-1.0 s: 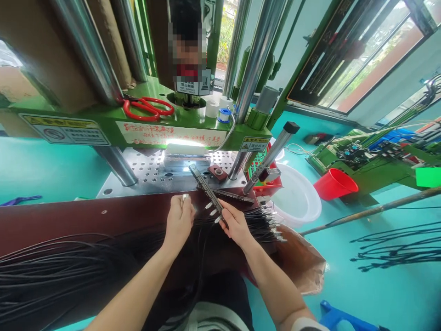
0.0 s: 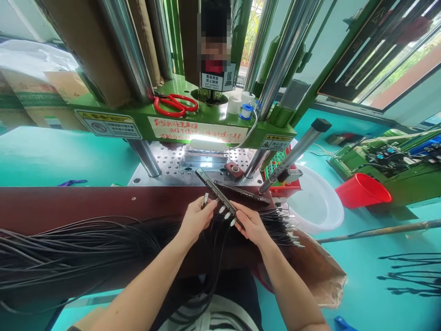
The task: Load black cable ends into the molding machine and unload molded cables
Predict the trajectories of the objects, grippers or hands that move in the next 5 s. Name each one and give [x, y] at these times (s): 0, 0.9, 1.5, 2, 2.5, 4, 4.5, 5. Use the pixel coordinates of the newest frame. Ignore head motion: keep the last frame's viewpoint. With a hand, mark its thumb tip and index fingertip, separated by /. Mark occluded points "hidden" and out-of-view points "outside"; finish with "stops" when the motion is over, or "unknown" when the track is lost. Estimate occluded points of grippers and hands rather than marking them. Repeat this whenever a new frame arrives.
slotted metal fixture bar: [217, 192] [218, 191] [214, 195] [213, 196] [213, 199] [211, 153] hidden hidden
bunch of black cables: [216, 250] [218, 248] [215, 251] [214, 252] [214, 253] [227, 189] [219, 182] [219, 182]
left hand: [217, 200]/[211, 207] [200, 192]/[201, 201] [210, 198]/[206, 210] [204, 195]/[201, 204] [201, 196]/[197, 207] [230, 183]/[231, 187] [220, 163]/[220, 167] [205, 156]/[203, 158]
right hand: [237, 210]/[228, 202] [237, 209]/[229, 200] [236, 212]/[228, 204] [234, 213]/[227, 203] [235, 214]/[226, 206] [223, 151]/[226, 150] unknown

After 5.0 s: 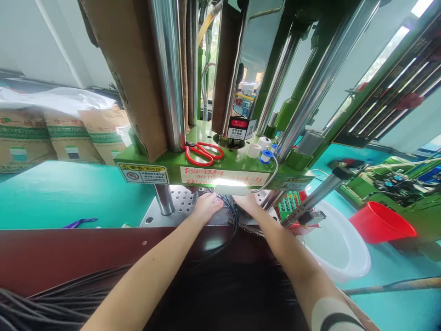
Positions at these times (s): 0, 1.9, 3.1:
bunch of black cables: [233, 221] [232, 231] [232, 230]

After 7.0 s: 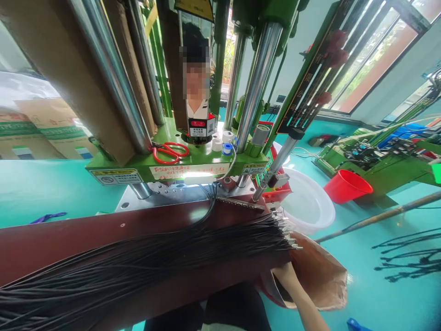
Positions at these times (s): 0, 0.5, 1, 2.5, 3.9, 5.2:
bunch of black cables: hidden hidden hidden [267, 267] [298, 218] [298, 223]
right hand: [267, 260]/[266, 246] [265, 261]/[268, 243] [273, 265]/[269, 255] [264, 252]/[251, 256] [304, 211]/[305, 211] [322, 213]/[309, 208]

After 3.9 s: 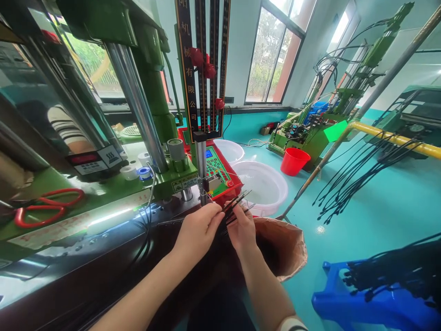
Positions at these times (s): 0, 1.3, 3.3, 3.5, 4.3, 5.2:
bunch of black cables: [226, 213] [229, 218] hidden [180, 329] hidden [182, 324]
left hand: [222, 214]/[222, 220] [232, 219]/[231, 226] unknown
right hand: [233, 203]/[233, 204] [247, 199]/[237, 200] [202, 246]/[194, 244] [203, 245]/[195, 241] [204, 249]/[198, 239] [206, 247]/[200, 236]

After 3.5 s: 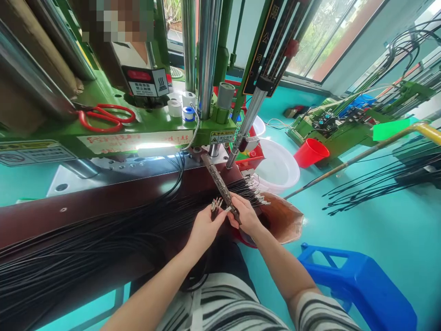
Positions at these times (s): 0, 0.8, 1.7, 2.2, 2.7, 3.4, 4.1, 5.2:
slotted metal fixture bar: [220, 186] [222, 184] [225, 184] [217, 181] [212, 185] [207, 188] stops
right hand: [231, 197]/[222, 192] [233, 200]/[225, 191] [234, 199]/[226, 190] [231, 201]/[223, 192] [227, 204]/[219, 195] [224, 208]/[217, 195] [227, 205]/[218, 196] [226, 204]/[217, 197]

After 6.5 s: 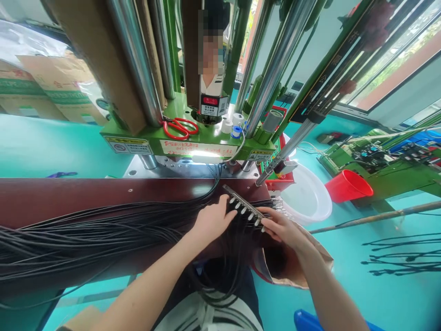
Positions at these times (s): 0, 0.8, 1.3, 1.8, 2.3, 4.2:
slotted metal fixture bar: [245, 204] [213, 190] stops
bunch of black cables: [216, 184] [216, 184] [216, 184] [216, 184] [216, 177] [223, 191]
bunch of black cables: [233, 257] [220, 230] [218, 221] [218, 221] [218, 221] hidden
left hand: [235, 209]/[229, 201] [198, 192]/[197, 192] [202, 185]/[201, 187] [202, 186]/[201, 188] [200, 186]/[200, 188] [225, 171]/[231, 173]
right hand: [261, 218]/[254, 211] [230, 190]/[219, 188] [238, 174]/[228, 174] unknown

